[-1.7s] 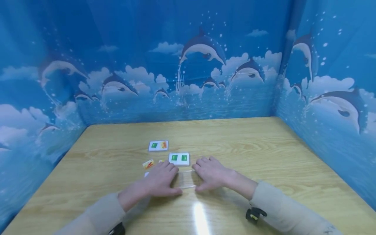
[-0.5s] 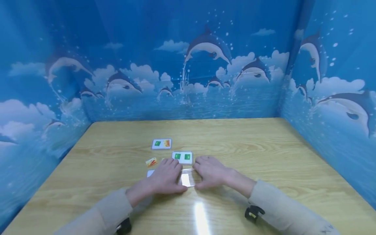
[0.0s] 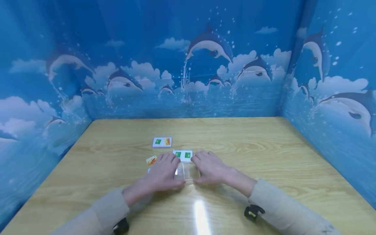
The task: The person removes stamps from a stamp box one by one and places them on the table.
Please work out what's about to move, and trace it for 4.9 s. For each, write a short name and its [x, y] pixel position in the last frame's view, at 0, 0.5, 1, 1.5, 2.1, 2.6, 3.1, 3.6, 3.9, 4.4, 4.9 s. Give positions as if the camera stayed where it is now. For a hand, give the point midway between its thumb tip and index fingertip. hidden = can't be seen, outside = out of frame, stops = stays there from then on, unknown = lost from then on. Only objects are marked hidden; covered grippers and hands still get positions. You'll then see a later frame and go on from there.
clear plastic box lid: [187, 172] [182, 170] [173, 170] [166, 171] [162, 172] [159, 173] stops
left hand: [181, 173] [175, 171] [168, 171] [161, 172] [158, 171] [155, 174] [153, 176] stops
right hand: [192, 171] [187, 170] [179, 170] [173, 171] [171, 172] [167, 174] stops

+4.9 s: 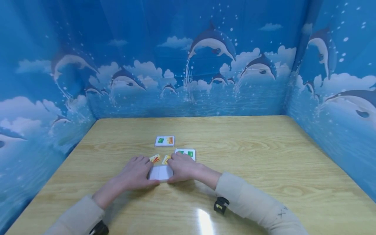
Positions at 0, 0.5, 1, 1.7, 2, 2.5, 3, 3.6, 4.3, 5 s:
left hand: [155, 176] [155, 176] [155, 176] [155, 176] [158, 168] [163, 160] [174, 156] [178, 154] stops
right hand: [168, 174] [168, 174] [169, 174] [168, 174] [171, 170] [180, 160] [189, 152] [189, 152] [189, 156] [187, 156]

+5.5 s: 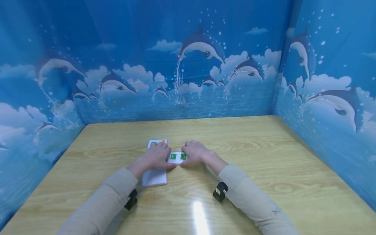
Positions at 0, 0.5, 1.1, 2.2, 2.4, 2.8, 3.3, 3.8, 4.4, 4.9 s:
clear plastic box lid: [178, 157] [178, 157] [179, 157] [178, 157] [179, 156] [180, 154] [189, 151] [192, 157] [190, 173] [187, 179]
right hand: [180, 159] [181, 159] [181, 159] [180, 157] [181, 156] [183, 154] [192, 152] [196, 157] [195, 171] [191, 177]

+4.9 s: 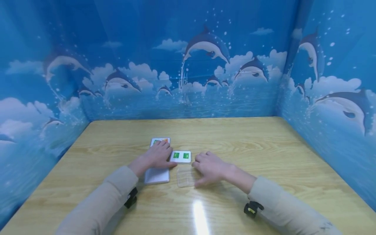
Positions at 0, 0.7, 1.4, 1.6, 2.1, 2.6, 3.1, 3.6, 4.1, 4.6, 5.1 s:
right hand: [193, 176] [191, 179] [188, 167] [188, 163] [188, 150] [191, 146] [190, 149] [187, 154] stops

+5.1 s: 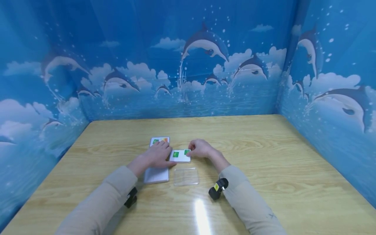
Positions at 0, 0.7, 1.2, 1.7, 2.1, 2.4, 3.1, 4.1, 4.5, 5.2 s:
green postage stamp: [187, 153] [189, 150] [196, 148] [200, 150] [197, 147] [194, 147] stops
right hand: [187, 153] [193, 149] [200, 148] [203, 149] [201, 146] [198, 146] [197, 146] [182, 143] [178, 146] [175, 153]

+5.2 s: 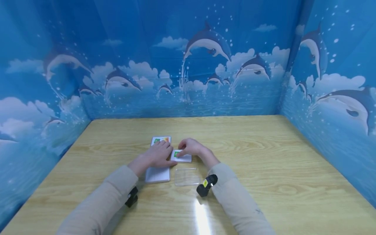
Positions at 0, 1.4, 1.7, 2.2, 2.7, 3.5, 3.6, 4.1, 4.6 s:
green postage stamp: [177, 154] [178, 151] [179, 151] [181, 147] [185, 143] [184, 145] stops
right hand: [176, 152] [179, 151] [180, 149] [182, 145] [187, 140] [186, 143] stops

